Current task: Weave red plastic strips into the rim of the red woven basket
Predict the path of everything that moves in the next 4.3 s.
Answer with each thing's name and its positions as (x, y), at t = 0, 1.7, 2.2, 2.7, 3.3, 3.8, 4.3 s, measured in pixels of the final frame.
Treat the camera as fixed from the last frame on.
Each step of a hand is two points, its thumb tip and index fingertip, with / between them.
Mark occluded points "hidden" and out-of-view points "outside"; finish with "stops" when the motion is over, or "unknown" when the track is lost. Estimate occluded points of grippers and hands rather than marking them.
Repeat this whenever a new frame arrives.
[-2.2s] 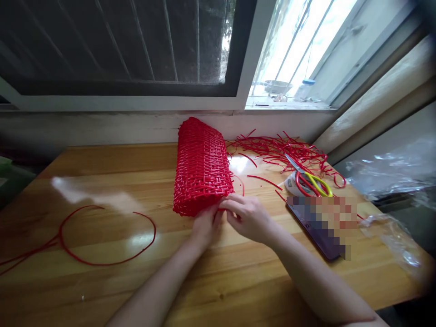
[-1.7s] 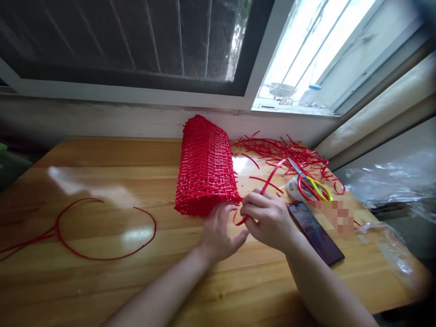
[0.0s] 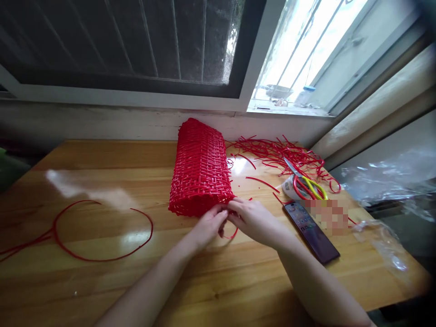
left hand: (227, 213)/(235, 208) (221, 207)/(225, 204) (221, 204)/(223, 201) (222, 207)/(224, 203) (220, 199)/(219, 194) (222, 201)/(222, 193) (221, 202)/(222, 196)
right hand: (229, 214)/(226, 215) (231, 205)/(225, 194) (232, 208)/(224, 198) (232, 208)/(224, 197) (229, 206)/(225, 191) (230, 209)/(222, 189) (230, 209)/(222, 189)

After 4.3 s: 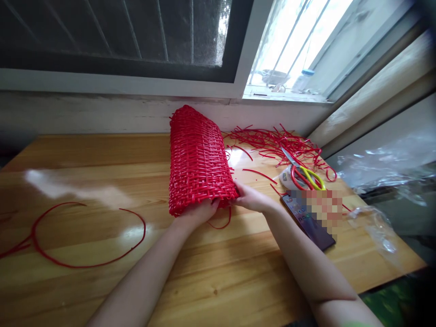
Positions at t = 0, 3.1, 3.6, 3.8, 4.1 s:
right hand: (227, 204)/(218, 184) (226, 205)/(216, 184) (226, 206)/(215, 185) (225, 206)/(217, 187) (238, 205)/(228, 194)

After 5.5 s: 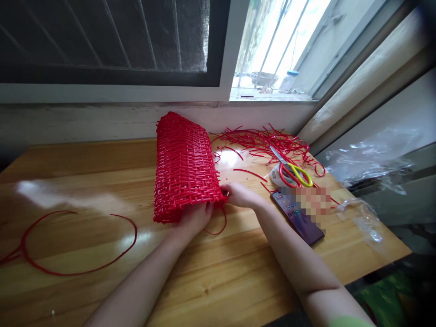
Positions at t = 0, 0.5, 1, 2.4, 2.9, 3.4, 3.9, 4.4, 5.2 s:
red plastic strip: (223, 229) (237, 198) (253, 201) (229, 217) (216, 223) (207, 219) (221, 216) (218, 212) (222, 214)
right hand: (221, 201)/(213, 201) (256, 194)/(254, 198) (304, 204)/(302, 206) (233, 227)/(239, 236) (220, 236)/(216, 232) (234, 226)/(222, 222) (234, 221)/(234, 228) (224, 203)/(223, 198) (225, 201)/(226, 197)

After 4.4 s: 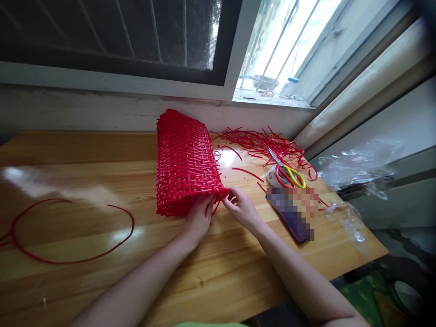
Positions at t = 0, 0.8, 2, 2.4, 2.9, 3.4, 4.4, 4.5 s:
red woven basket: (187, 163) (190, 161) (190, 162) (190, 163) (190, 164) (192, 164) (179, 167) (182, 167)
red plastic strip: (216, 208) (219, 210) (217, 210) (219, 211) (247, 187) (233, 170) (213, 201) (215, 199)
left hand: (213, 200)/(218, 194) (210, 200)/(213, 198) (215, 200)/(221, 197) (217, 196)/(219, 194) (226, 209)/(220, 193) (222, 204)/(223, 193) (211, 200)/(210, 187) (211, 200)/(212, 189)
right hand: (223, 199)/(221, 195) (223, 197)/(224, 194) (223, 199)/(223, 193) (228, 202)/(223, 193) (267, 190)/(268, 192) (246, 192)/(242, 174) (214, 201)/(217, 196) (215, 198)/(220, 197)

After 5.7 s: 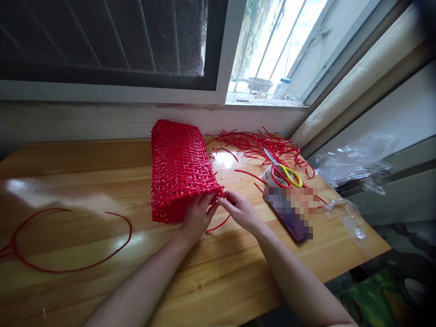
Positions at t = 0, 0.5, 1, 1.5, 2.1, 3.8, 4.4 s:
red woven basket: (181, 171) (182, 170) (180, 170) (183, 170) (187, 168) (194, 167) (185, 170)
red plastic strip: (221, 223) (221, 220) (225, 216) (232, 207) (234, 204) (219, 210) (223, 226)
left hand: (217, 203)/(219, 190) (217, 203)/(218, 192) (216, 201)/(215, 191) (218, 201)/(213, 194) (218, 204)/(219, 199) (223, 205)/(222, 202) (218, 227)/(223, 209)
right hand: (218, 199)/(220, 204) (219, 201)/(220, 202) (224, 198)/(223, 201) (231, 202)/(235, 210) (236, 205)/(242, 212) (236, 218)/(220, 213) (251, 267)/(219, 248)

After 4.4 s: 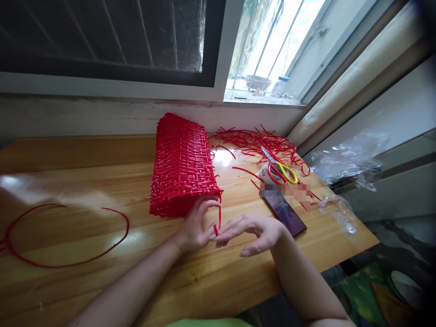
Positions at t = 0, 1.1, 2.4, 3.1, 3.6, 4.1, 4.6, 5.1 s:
red woven basket: (183, 166) (186, 162) (188, 162) (187, 163) (190, 165) (192, 165) (188, 167) (181, 161)
red plastic strip: (219, 221) (215, 209) (221, 205) (221, 207) (220, 209) (240, 183) (234, 183) (206, 201)
left hand: (215, 222)/(219, 205) (208, 195)/(212, 202) (216, 196)/(214, 194) unknown
right hand: (246, 259)/(215, 242) (220, 200)/(219, 193) (224, 197)/(223, 190) (225, 198)/(223, 189) (225, 191)/(224, 190) (246, 175)/(245, 180) (252, 175)/(251, 180) (221, 190)/(221, 196)

